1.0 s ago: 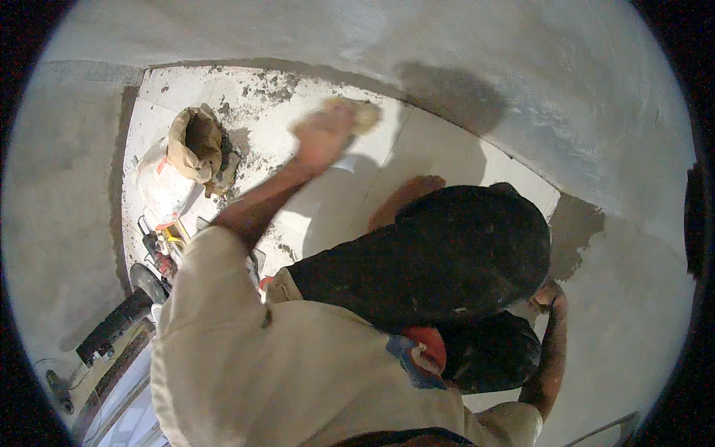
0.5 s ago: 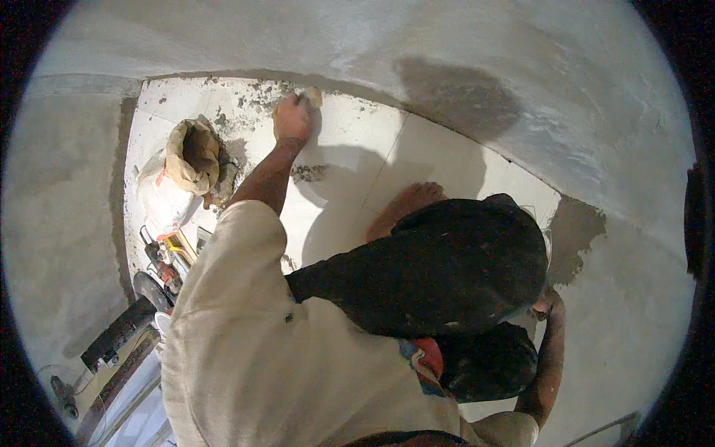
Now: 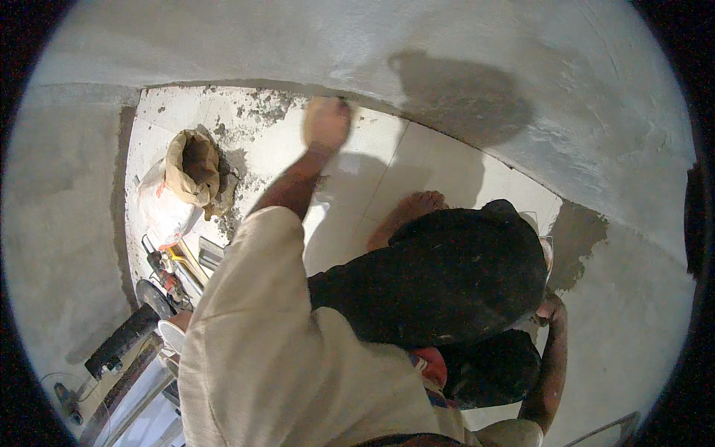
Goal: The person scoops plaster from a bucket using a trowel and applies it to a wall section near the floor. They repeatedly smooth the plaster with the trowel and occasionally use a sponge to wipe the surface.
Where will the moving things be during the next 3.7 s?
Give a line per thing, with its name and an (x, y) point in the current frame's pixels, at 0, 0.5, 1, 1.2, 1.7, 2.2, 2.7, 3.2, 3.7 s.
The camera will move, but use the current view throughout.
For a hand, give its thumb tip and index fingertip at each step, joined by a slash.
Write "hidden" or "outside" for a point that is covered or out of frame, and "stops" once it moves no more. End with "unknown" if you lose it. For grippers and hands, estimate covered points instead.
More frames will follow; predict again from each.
yellow sponge: (324, 117) (292, 109) (311, 116) (257, 106) (327, 127) (303, 89) (331, 127) (327, 96) (319, 119)
left hand: (347, 111)/(341, 106) (309, 100)/(305, 98) (333, 110)/(327, 109) (278, 94)/(274, 92) (311, 119)/(317, 123) (299, 95)/(289, 90) (323, 143)/(318, 131) (323, 103)/(313, 94) (311, 142)/(307, 117)
right hand: (530, 295)/(529, 293) (531, 292)/(523, 292) (539, 292)/(534, 291) (537, 295)/(533, 293) (541, 298)/(538, 296) (538, 295)/(535, 291) (537, 295)/(535, 291) (538, 310)/(536, 304) (536, 304)/(534, 296)

